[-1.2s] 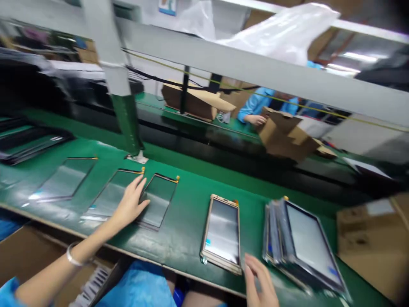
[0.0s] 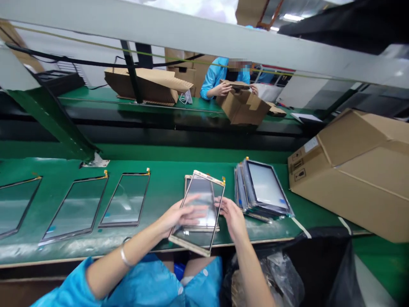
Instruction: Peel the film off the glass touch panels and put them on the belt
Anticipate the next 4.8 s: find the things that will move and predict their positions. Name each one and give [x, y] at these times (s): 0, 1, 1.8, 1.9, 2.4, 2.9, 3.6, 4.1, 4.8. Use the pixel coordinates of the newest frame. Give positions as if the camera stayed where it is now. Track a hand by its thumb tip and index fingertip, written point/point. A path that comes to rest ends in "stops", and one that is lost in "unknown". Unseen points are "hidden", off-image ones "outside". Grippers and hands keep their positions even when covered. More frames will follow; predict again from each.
glass touch panel: [198, 213] [173, 262] [168, 250] [169, 256] [175, 256] [176, 198] [179, 207] [170, 207] [188, 227]
left hand: [198, 206]/[200, 196] [175, 258]/[188, 248] [167, 238]/[180, 230] [172, 247]/[185, 239] [180, 239]/[191, 231] [167, 197]/[173, 185] [168, 211]/[174, 193] [160, 214]/[164, 195] [176, 221]/[185, 208]
right hand: [225, 198]/[215, 199] [204, 217]/[205, 225] [267, 222]/[269, 220] [231, 219]/[227, 213] [215, 242]/[214, 251] [267, 276]/[268, 281] [215, 240]/[212, 246] [210, 235]/[206, 238] [332, 215]/[333, 215]

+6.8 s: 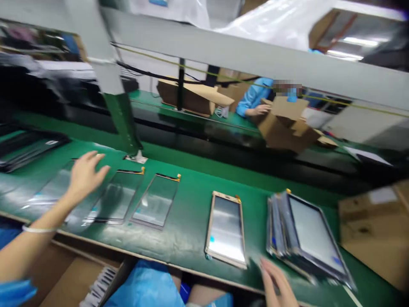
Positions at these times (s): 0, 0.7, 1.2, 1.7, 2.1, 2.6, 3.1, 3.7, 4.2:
glass touch panel: [313, 235] [313, 235] [313, 235] [319, 225] [329, 224] [286, 228] [269, 223] [262, 224] [259, 223]
left hand: [117, 166]/[115, 160] [310, 235]/[304, 233] [300, 227]/[295, 225] [300, 227]/[296, 226] [302, 217]/[298, 215] [265, 203]/[281, 215] [246, 201]/[262, 206] [243, 205]/[250, 201] [240, 204]/[250, 200]
right hand: [259, 265]/[257, 257] [359, 249]/[355, 254] [302, 237]/[305, 241] [294, 232]/[298, 234] [321, 229]/[320, 238] [274, 266]/[274, 257] [272, 265]/[261, 261] [279, 279]/[267, 276] [274, 279]/[261, 270]

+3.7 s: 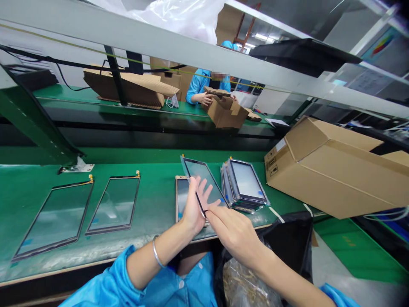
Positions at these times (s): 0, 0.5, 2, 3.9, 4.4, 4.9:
glass touch panel: [204, 188] [203, 188] [218, 196] hidden hidden [198, 232]
clear plastic film: hidden hidden [231, 185] [232, 233] [297, 258] [261, 256]
left hand: [190, 179]/[198, 175] [187, 179]/[197, 174] [213, 208]/[210, 196] unknown
right hand: [213, 218]/[209, 221] [210, 219]/[205, 219] [253, 168]/[253, 173] [256, 231]/[244, 231] [303, 256]/[298, 259] [264, 238]/[263, 238]

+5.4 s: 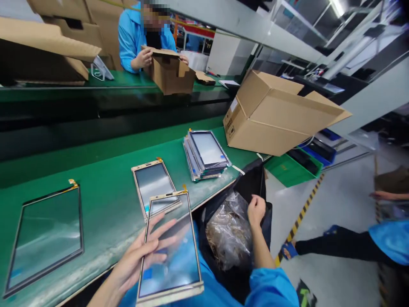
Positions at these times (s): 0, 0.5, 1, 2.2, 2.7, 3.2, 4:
glass touch panel: [169, 247] [164, 254] [147, 266] [135, 283] [136, 281] [136, 204] [141, 211]
left hand: [159, 238]/[159, 215] [160, 238]/[167, 231] [152, 250]/[160, 245] [145, 260]/[150, 258] [148, 249]/[153, 248] [124, 208]/[129, 192] [134, 218]/[140, 199]
right hand: [245, 194]/[245, 194] [197, 196]/[196, 213] [182, 208]/[179, 211] [176, 210]/[170, 209] [174, 227]/[177, 235] [239, 227]/[237, 234] [164, 228]/[165, 236]

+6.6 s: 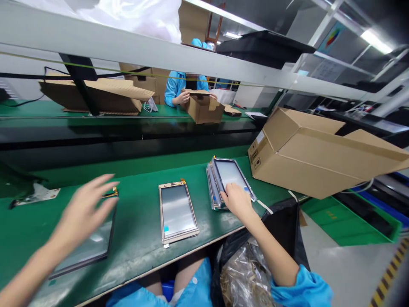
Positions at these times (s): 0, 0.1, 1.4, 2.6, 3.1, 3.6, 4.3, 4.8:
glass touch panel: [231, 177] [231, 177] [205, 192] [204, 231] [176, 255] [169, 228] [167, 222] [165, 221]
right hand: [223, 192]/[226, 193] [223, 191]/[225, 192] [202, 230]/[195, 225] [208, 227]/[205, 226] [197, 212]/[194, 199] [172, 267]/[168, 248] [168, 273]/[154, 264] [167, 259]/[157, 258]

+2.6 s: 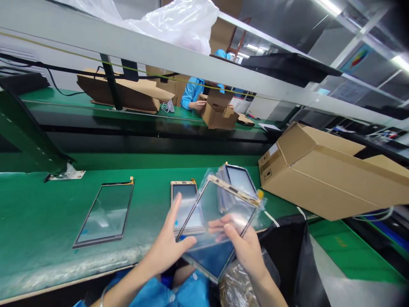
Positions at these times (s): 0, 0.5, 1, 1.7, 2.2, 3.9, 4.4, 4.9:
glass touch panel: [217, 226] [190, 242] [183, 218] [181, 212] [179, 211] hidden hidden [207, 251]
clear plastic film: hidden hidden hidden hidden hidden [223, 222] [300, 276] [283, 263]
left hand: [198, 239]/[190, 203] [177, 251]/[189, 233] [173, 225]/[181, 212] [162, 206]/[177, 204] [165, 206]/[176, 204] unknown
right hand: [223, 222]/[220, 221] [212, 208]/[210, 196] [185, 252]/[183, 235] [181, 257]/[170, 246] [182, 244]/[173, 242] [252, 239]/[242, 244] [295, 268]/[279, 265] [257, 233]/[237, 240]

